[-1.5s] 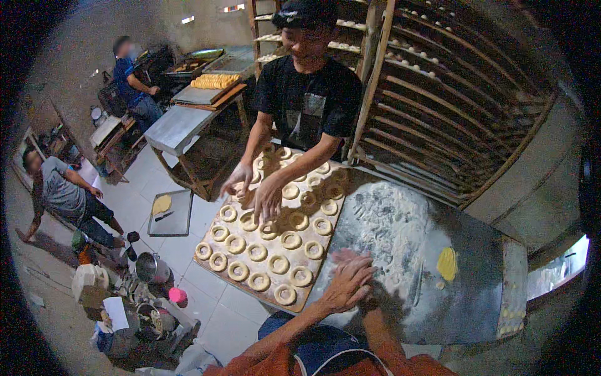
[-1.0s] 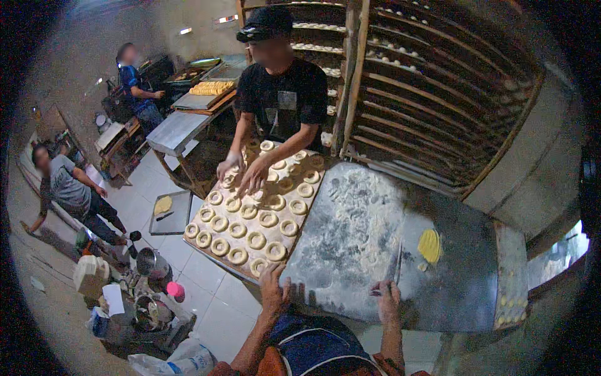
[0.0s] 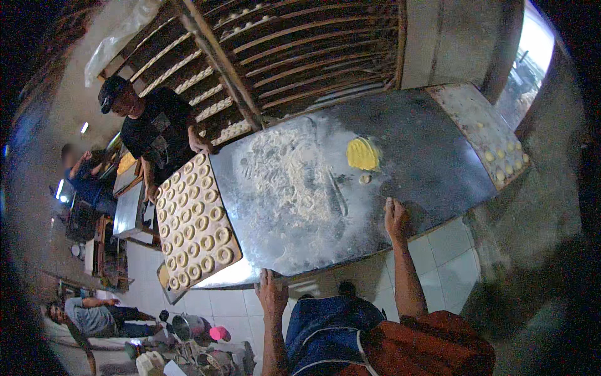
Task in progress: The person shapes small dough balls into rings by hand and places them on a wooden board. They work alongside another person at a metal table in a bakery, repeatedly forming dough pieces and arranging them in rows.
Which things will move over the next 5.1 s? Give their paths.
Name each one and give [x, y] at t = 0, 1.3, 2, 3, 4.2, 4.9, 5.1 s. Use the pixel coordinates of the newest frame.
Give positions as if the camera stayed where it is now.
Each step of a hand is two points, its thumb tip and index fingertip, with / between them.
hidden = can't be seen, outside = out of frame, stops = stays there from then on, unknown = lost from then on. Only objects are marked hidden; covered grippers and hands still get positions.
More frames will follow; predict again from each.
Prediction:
left hand: [285, 285]/[270, 270] [233, 257]/[222, 252] [227, 258]/[223, 257] [220, 256]/[216, 257] [218, 260]/[215, 259] stops
right hand: [389, 200]/[388, 208] [387, 211]/[390, 220] [391, 207]/[394, 214] [390, 214]/[392, 223] stops

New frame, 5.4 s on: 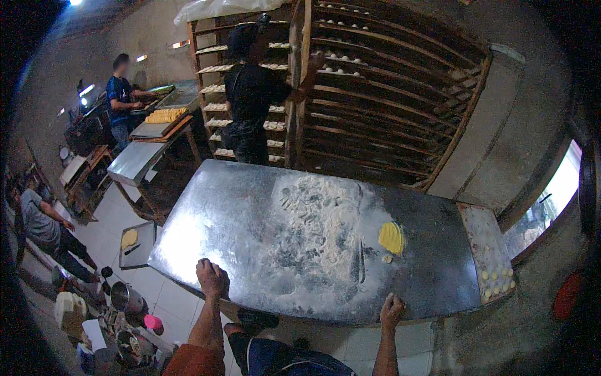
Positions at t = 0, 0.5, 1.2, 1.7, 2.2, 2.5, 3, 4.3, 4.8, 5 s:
left hand: [213, 268]/[210, 266] [214, 266]/[211, 264] [214, 266]/[210, 263] [184, 278]/[185, 288] [184, 289]/[195, 277] [177, 266]/[178, 280] [177, 257]/[171, 281] [184, 234]/[162, 242] [173, 257]/[177, 260] [176, 268]/[186, 266]

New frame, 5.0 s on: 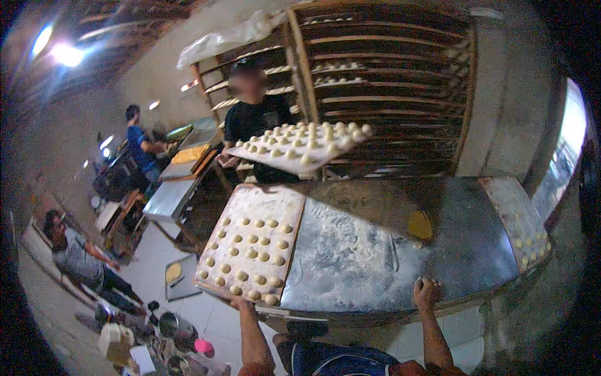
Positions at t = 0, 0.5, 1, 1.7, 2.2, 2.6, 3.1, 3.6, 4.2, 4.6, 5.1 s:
left hand: [222, 286]/[232, 285] [228, 292]/[239, 283] [232, 292]/[239, 284] [244, 272]/[233, 262] [255, 250]/[242, 240] [276, 252]/[262, 240] [243, 307]/[231, 309] [242, 329]/[232, 330] [246, 313]/[244, 315] [249, 306]/[251, 307] [271, 295]/[270, 289]

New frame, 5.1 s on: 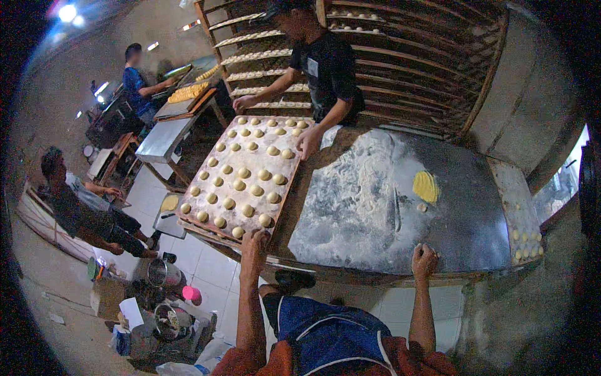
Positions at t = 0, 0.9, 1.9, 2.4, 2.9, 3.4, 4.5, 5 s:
brown wooden pressing board: hidden hidden [314, 300] [306, 311] [281, 344] [224, 333] [181, 354] [232, 358]
left hand: [266, 241]/[265, 235] outside [266, 323]/[264, 322] [266, 345]/[265, 347] outside outside [189, 333]/[195, 334] [181, 335]/[189, 337]
right hand: [418, 247]/[420, 252] [301, 267]/[303, 262] [367, 325]/[367, 318] [356, 330]/[361, 322] [330, 335]/[337, 333] [290, 333]/[296, 330] [293, 188]/[300, 188] [292, 187]/[299, 172]

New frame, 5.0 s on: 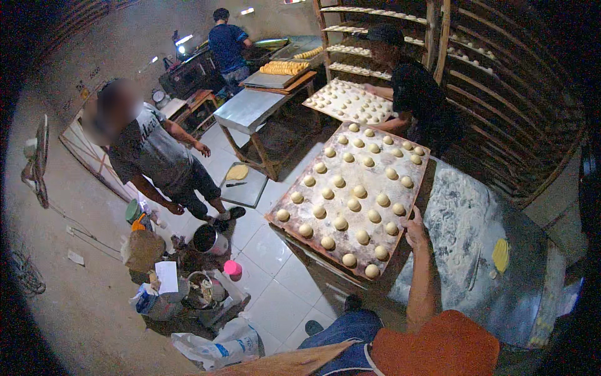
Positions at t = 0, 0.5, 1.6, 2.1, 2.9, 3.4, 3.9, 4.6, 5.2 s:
brown wooden pressing board: [277, 362] [205, 343] [323, 202] [359, 186] [347, 177] [356, 181] [353, 177] [365, 202] outside
left hand: [232, 331]/[236, 331] [220, 316]/[225, 317] [223, 241]/[223, 249] [289, 187]/[279, 189] [340, 164]/[338, 148] [367, 147]/[365, 134] [346, 163]/[344, 148] [303, 184]/[294, 179] [348, 346]/[351, 336]
right hand: [400, 219]/[408, 204] [338, 321]/[321, 302] [373, 262]/[382, 254] [402, 226]/[413, 222] [363, 192]/[370, 173] [375, 159]/[380, 143] [370, 182]/[377, 165] [398, 234]/[410, 240] outside

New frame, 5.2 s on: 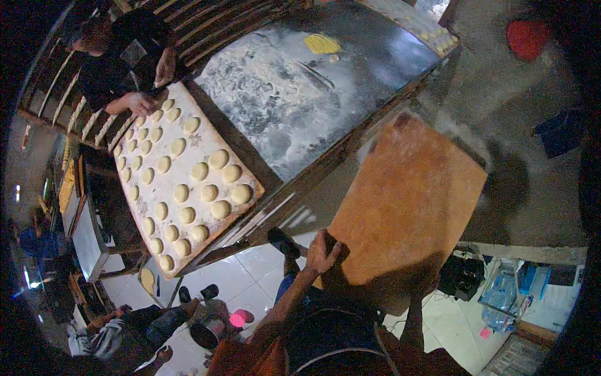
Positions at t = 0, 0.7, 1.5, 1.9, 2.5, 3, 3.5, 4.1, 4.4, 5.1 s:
brown wooden pressing board: [406, 209] [312, 228] hidden hidden hidden hidden hidden hidden hidden hidden
small round dough piece: [241, 194] [241, 194] [241, 194] [241, 194] [240, 210] [294, 88] [293, 84] [299, 101] [282, 115] [275, 158]
small round dough piece: [221, 209] [221, 209] [221, 209] [221, 209] [229, 210] [278, 94] stops
left hand: [335, 244]/[324, 236] [283, 295]/[274, 286] [234, 263]/[233, 260] [216, 276]/[216, 271] [234, 216]/[224, 206] [279, 101]/[272, 91] [290, 85]/[292, 87] [283, 102]/[281, 106] [262, 118]/[273, 121] [262, 156]/[262, 162]
right hand: [430, 268]/[427, 267] [366, 208]/[368, 211] [311, 188]/[315, 187] [320, 213]/[321, 210] [250, 211]/[247, 200] [297, 88]/[297, 82] [297, 88]/[294, 76] [293, 94]/[290, 102] [281, 100]/[281, 114] [271, 153]/[276, 162]

